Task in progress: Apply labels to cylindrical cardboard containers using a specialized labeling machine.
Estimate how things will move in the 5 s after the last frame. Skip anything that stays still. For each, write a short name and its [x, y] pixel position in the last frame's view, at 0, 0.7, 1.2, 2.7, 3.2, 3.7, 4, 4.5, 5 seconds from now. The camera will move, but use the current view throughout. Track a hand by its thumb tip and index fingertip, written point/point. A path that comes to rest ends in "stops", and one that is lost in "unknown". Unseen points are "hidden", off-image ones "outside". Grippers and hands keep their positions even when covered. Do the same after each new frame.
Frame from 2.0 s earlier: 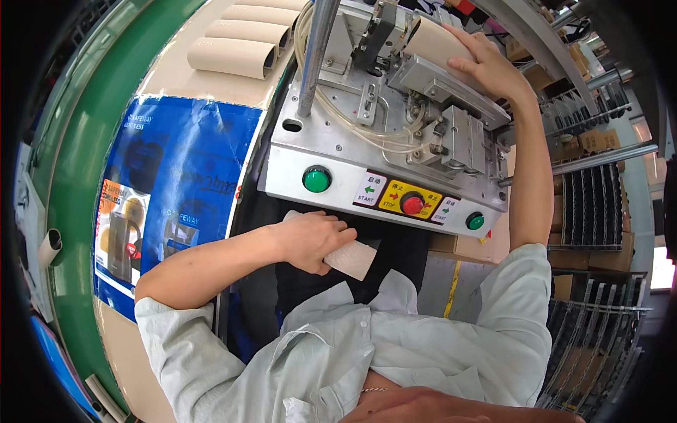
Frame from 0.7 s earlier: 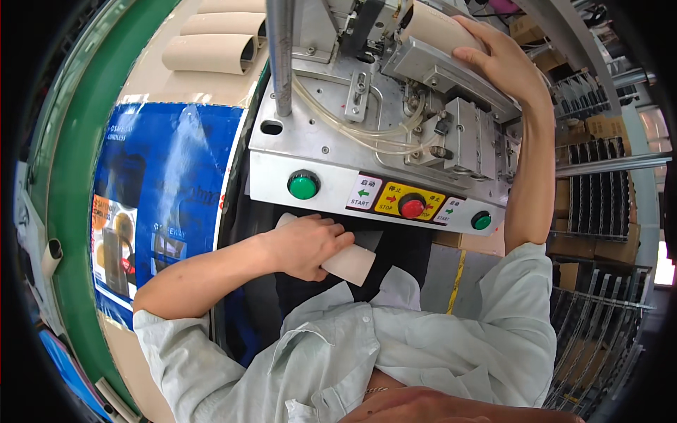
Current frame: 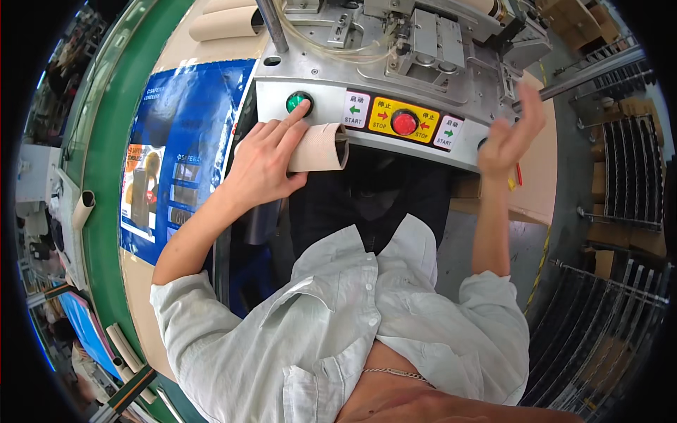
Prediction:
beige cylindrical tube: [301, 149] [302, 150] [300, 149] [251, 125] [183, 81] [211, 46] [225, 28] [228, 17] [233, 15]
left hand: [298, 170]/[308, 129] [302, 167]/[306, 129] [304, 167]/[308, 132] [241, 105]/[284, 100] [194, 69]/[220, 50] [224, 56]/[232, 24] [236, 39]/[243, 10] [225, 31]/[223, 5] [108, 167]/[96, 177]
right hand: [491, 110]/[511, 82] [355, 142]/[347, 133] [345, 147]/[344, 136] [351, 152]/[340, 153] [358, 184]/[361, 185] [344, 185]/[345, 186] [343, 183]/[343, 183] [343, 180]/[343, 182] [360, 187]/[358, 185]

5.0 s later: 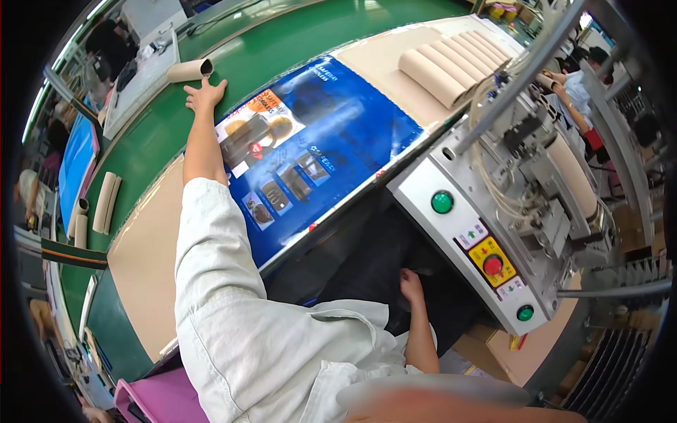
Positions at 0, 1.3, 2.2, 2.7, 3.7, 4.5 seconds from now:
beige cylindrical tube: [572, 174] [572, 174] [412, 291] [406, 276] stops
beige cylindrical tube: [189, 71] [502, 314] [594, 233] [564, 160] stops
left hand: [223, 80]/[205, 76] [513, 262]/[524, 264] [398, 292]/[431, 290] [391, 278]/[416, 273] [391, 283]/[416, 275] [390, 284]/[416, 276]
right hand: [398, 276]/[397, 273] [483, 324]/[506, 299] [576, 257]/[608, 233] [572, 182]/[578, 151] [571, 178]/[573, 153] [575, 204]/[581, 183]

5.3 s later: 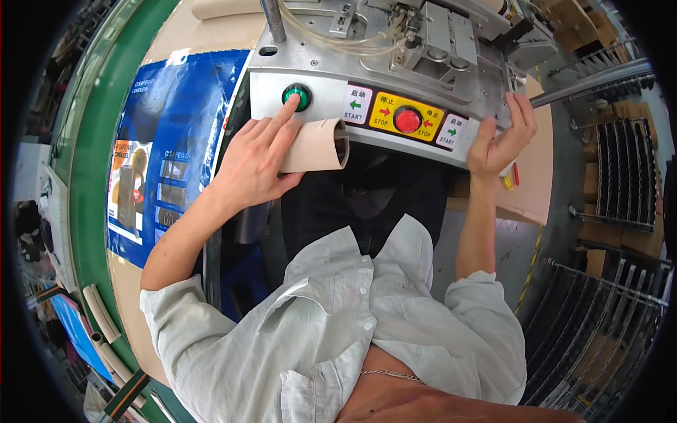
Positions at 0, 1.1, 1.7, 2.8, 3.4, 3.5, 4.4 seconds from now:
beige cylindrical tube: [301, 147] [293, 147] [294, 149] [198, 38] [222, 14] [222, 8] outside
left hand: [291, 168]/[299, 125] [298, 167]/[301, 125] [298, 164]/[303, 124] [211, 54]/[212, 19] [233, 25]/outside [233, 20]/outside [238, 36]/[238, 4]
right hand: [486, 118]/[503, 94] [342, 135]/[337, 125] [351, 130]/[343, 130] [355, 167]/[348, 169] [340, 175]/[337, 176] stops

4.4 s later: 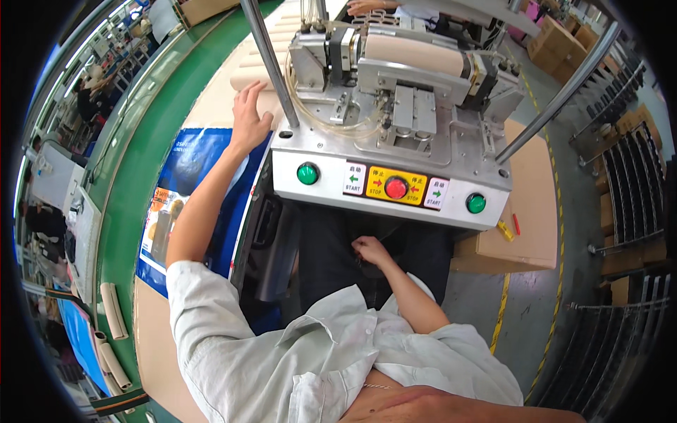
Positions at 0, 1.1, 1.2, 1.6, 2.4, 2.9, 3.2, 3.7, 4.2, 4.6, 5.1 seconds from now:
beige cylindrical tube: [415, 55] [415, 55] [415, 55] [415, 55] [415, 55] [421, 57] [414, 107] [352, 253] stops
beige cylindrical tube: [113, 310] [119, 217] [159, 187] [359, 237] [372, 229] [435, 242] [481, 210] [412, 48] [386, 49] stops
left hand: [265, 114]/[265, 85] [126, 241]/[108, 226] [149, 213]/[130, 188] [340, 220]/[360, 215] [362, 204]/[362, 171] [421, 66]/[423, 44] [388, 115]/[427, 66] [341, 268]/[357, 245] unknown
right hand: [354, 245]/[353, 247] [362, 236]/[359, 236] [363, 231]/[359, 230] [367, 268]/[356, 235] [365, 267]/[374, 224] [456, 256]/[420, 223] [483, 241]/[472, 196] [438, 58]/[436, 26] [416, 63]/[401, 33] [420, 57]/[407, 30] [415, 63]/[402, 37]

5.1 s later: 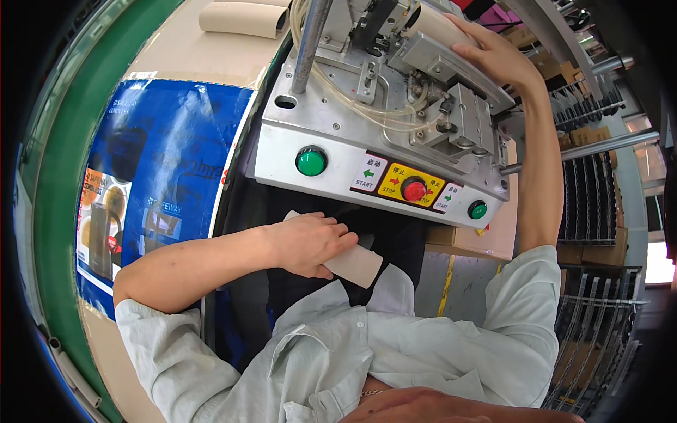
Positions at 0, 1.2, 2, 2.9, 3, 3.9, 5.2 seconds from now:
beige cylindrical tube: [338, 253] [344, 245] [316, 218] [311, 211] [310, 213] [314, 219] [256, 177]
beige cylindrical tube: [439, 29] hidden hidden hidden hidden hidden [501, 68]
left hand: [326, 271]/[340, 243] [330, 259]/[356, 228] [296, 226]/[312, 196] [292, 222]/[308, 189] [293, 224]/[308, 190] [292, 231]/[312, 192] [221, 143]/[274, 137]
right hand: [453, 51]/[442, 17] [511, 78]/[519, 58] [360, 218]/[356, 195] [355, 205]/[345, 193] [352, 206]/[344, 196] [349, 206]/[354, 197] [279, 217]/[273, 224]

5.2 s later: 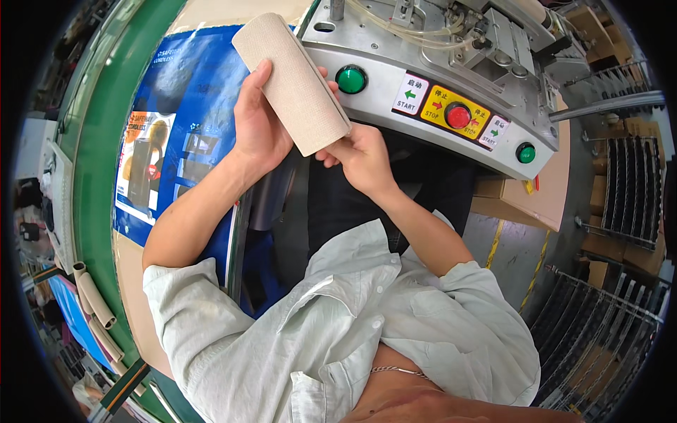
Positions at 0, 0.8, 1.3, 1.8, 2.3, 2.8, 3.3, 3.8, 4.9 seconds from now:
beige cylindrical tube: [292, 85] outside outside outside outside stops
beige cylindrical tube: [95, 296] [95, 296] [95, 296] [95, 296] [95, 296] [93, 295] [97, 302] [88, 309] [396, 177]
left hand: [260, 61]/[314, 61] [262, 10]/outside outside outside [263, 14]/outside [101, 273]/[93, 292] [100, 276]/[103, 292] [84, 309]/[84, 316] [372, 171]/[385, 122]
right hand: [320, 140]/[314, 148] [367, 174]/[369, 176] [356, 171]/[359, 174] [356, 161]/[359, 173] [363, 154]/[364, 168] [383, 154]/[377, 154] [319, 180]/[315, 177] [367, 180]/[366, 176] [424, 200]/[441, 169]

